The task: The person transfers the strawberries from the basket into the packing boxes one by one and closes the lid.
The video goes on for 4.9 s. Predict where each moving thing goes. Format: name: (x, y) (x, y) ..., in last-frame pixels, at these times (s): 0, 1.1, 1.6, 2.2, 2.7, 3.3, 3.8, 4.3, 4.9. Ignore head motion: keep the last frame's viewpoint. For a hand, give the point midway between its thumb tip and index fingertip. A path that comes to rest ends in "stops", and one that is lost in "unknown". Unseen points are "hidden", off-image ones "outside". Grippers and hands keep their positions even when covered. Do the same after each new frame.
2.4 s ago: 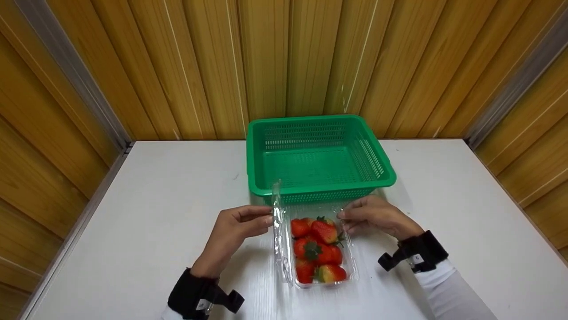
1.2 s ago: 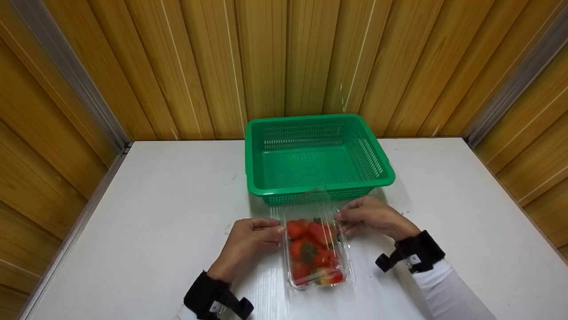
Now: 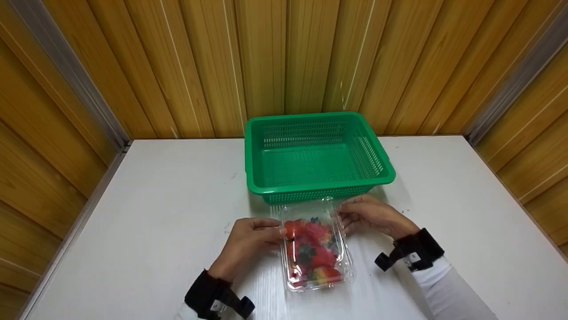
left hand: (287, 230) (288, 229) (288, 230) (288, 230) (288, 230) (285, 237) (290, 265) (290, 294) (283, 289)

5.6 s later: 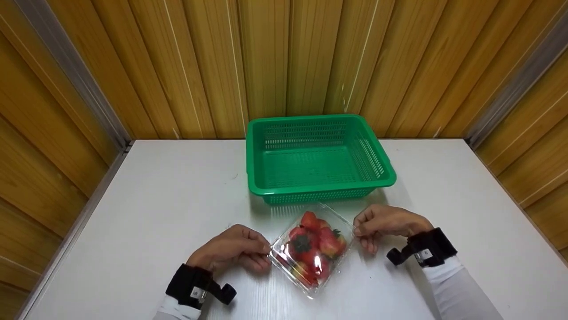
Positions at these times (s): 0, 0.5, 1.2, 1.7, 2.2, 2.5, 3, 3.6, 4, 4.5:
clear plastic clamshell box: (313, 249) (313, 238) (314, 233) stops
left hand: (274, 255) (272, 225) (280, 232) (281, 245) (282, 249) stops
right hand: (363, 241) (366, 252) stops

